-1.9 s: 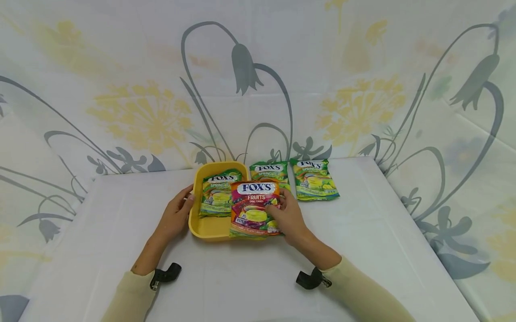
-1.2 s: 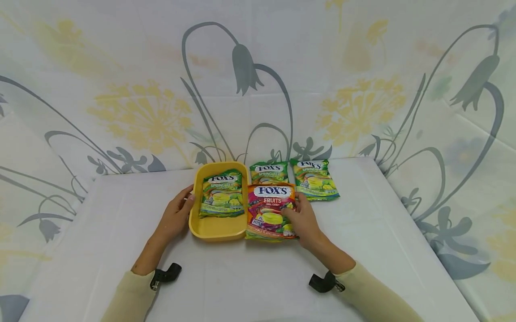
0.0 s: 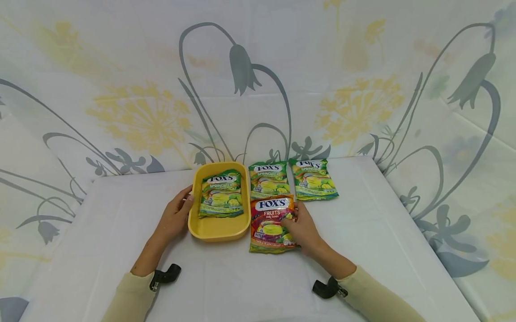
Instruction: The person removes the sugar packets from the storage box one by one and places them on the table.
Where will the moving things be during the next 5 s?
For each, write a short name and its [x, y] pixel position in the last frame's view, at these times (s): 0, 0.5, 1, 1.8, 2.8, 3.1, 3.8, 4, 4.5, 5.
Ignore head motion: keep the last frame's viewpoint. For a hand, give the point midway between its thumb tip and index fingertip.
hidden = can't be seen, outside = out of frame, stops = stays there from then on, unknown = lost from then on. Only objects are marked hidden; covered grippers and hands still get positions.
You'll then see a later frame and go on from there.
right hand: [285, 211] [288, 213] [290, 212] [275, 202] [246, 197] [237, 197] [229, 191] stops

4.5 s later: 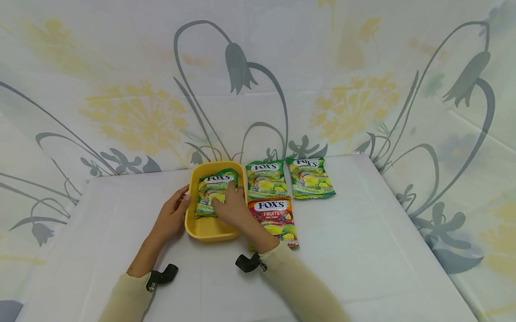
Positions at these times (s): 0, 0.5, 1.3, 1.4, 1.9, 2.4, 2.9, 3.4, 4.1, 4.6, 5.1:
green Fox's candy packet: [218, 194] [217, 194] [214, 194] [214, 194] [213, 194] [216, 192] [224, 192] [238, 192] [261, 194] [274, 202] [291, 205]
right hand: [227, 188] [228, 188] [227, 186] [227, 186] [226, 185] [231, 182] [239, 183] [255, 183] [277, 183] [291, 191] [308, 195]

